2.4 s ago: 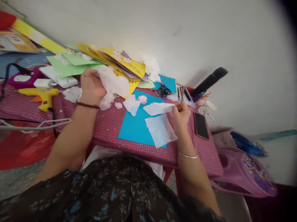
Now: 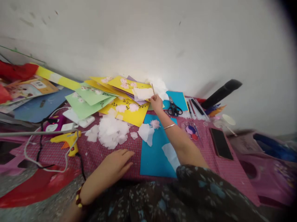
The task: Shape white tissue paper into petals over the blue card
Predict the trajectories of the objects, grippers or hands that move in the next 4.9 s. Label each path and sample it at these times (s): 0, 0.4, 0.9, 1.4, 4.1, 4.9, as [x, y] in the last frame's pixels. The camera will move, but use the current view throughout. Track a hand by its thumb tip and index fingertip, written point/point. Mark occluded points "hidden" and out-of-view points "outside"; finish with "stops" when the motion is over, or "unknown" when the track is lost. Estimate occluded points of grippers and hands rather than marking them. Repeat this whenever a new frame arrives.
white tissue paper piece: [146, 133] [146, 133] [160, 131] [153, 119] hidden hidden
wooden pencil: [154, 91] [161, 103] [181, 121] [180, 119] [167, 100] [172, 127]
left hand: [131, 162]/[135, 156] [140, 141]/[144, 134] [155, 119]/[153, 120] [141, 104]/[140, 106] [139, 116]/[138, 116] [112, 122]/[113, 122]
right hand: [151, 98]/[151, 98] [159, 112]/[157, 112] [177, 128]/[167, 130] [175, 124]/[167, 130] [167, 110]/[165, 111] [173, 134]/[172, 131]

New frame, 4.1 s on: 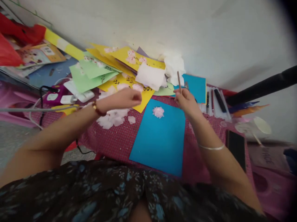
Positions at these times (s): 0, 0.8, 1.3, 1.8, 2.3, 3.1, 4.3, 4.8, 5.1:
wooden pencil: [180, 84] [178, 120] [177, 119] [177, 120] [178, 118] [172, 124] [175, 123] stops
thin blue paintbrush: [210, 133] [210, 133] [210, 133] [210, 133] [210, 133] [210, 133] [218, 128] [215, 104] hidden
left hand: [139, 100]/[139, 100] [108, 101]/[109, 101] [118, 90]/[115, 88] [115, 98]/[115, 99] [141, 108]/[138, 107] [151, 169]/[164, 159] [170, 156]/[177, 156] stops
right hand: [176, 98]/[174, 99] [177, 128]/[176, 124] [177, 128]/[176, 125] [177, 127]/[176, 124] [182, 126]/[178, 125] [175, 128]/[169, 120] [217, 138]/[214, 140] [216, 112]/[213, 113] [215, 106]/[213, 109]

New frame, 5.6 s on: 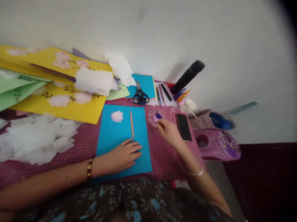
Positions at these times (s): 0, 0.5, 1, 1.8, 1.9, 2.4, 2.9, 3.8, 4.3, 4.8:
black-handled scissors: [140, 94] [140, 94] [140, 94] [137, 92] [137, 93] [163, 87] [162, 87] [166, 85] [164, 87] [166, 88]
stack of blue and yellow paper: [142, 86] [142, 86] [142, 86] [142, 86] [142, 86] [143, 85] [140, 75] [142, 77] [142, 86] [143, 86]
left hand: [136, 164]/[142, 157] [103, 173]/[108, 155] [97, 149]/[95, 137] [106, 145]/[107, 138] [106, 147]/[109, 140] [145, 100]/[147, 96] [145, 81]/[143, 83] [145, 87]/[143, 88] [147, 105]/[150, 96] [138, 101]/[142, 93]
right hand: [158, 124]/[155, 124] [142, 164]/[137, 153] [148, 160]/[146, 149] [137, 97]/[140, 92] [137, 95]/[139, 91] [163, 92]/[166, 90] [159, 91]/[162, 89] [164, 90]/[169, 86] [163, 93]/[166, 88] [149, 101]/[148, 94]

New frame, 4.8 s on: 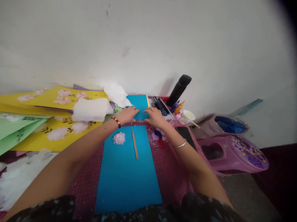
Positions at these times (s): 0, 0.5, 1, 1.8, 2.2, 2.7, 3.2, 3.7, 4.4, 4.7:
pink-capped paint bottle: [178, 117] [178, 117] [178, 117] [178, 117] [178, 117] [178, 117] [178, 117] [151, 106] [138, 105] [136, 104]
left hand: [136, 121]/[139, 112] [132, 122]/[136, 112] [144, 124]/[146, 111] [145, 120]/[147, 112] [146, 121]/[146, 111] unknown
right hand: [146, 119]/[144, 112] [143, 122]/[142, 112] [144, 122]/[144, 108] [153, 117]/[148, 118] [163, 125]/[162, 126] [161, 121]/[159, 121] [175, 121]/[178, 116] [173, 111]/[173, 106] [164, 107]/[167, 107] [171, 119]/[167, 119]

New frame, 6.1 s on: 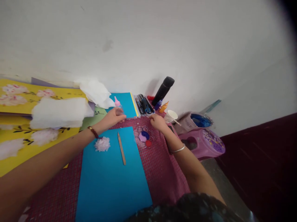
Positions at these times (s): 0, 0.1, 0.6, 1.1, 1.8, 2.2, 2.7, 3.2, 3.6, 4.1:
pink-capped paint bottle: [118, 107] [118, 105] [141, 114] [161, 111] stops
red paint bottle: [150, 99] [150, 99] [150, 99] [150, 99] [150, 99] [151, 95] [152, 89] [157, 116] [156, 115] [162, 120]
left hand: [128, 116]/[124, 112] [128, 114]/[124, 110] [138, 121]/[138, 117] [133, 121]/[134, 114] [153, 98]/[151, 97] [155, 101]/[153, 99] [152, 95]/[149, 96] [156, 122]/[155, 119] [156, 120]/[153, 115] [119, 154]/[116, 155]
right hand: [151, 119]/[147, 119] [145, 121]/[140, 121] [139, 117]/[140, 115] [162, 109]/[165, 108] [173, 130]/[171, 123] [173, 140]/[171, 133] [172, 137]/[169, 133] [172, 135]/[168, 133] [172, 136]/[168, 134] [168, 140]/[168, 144]

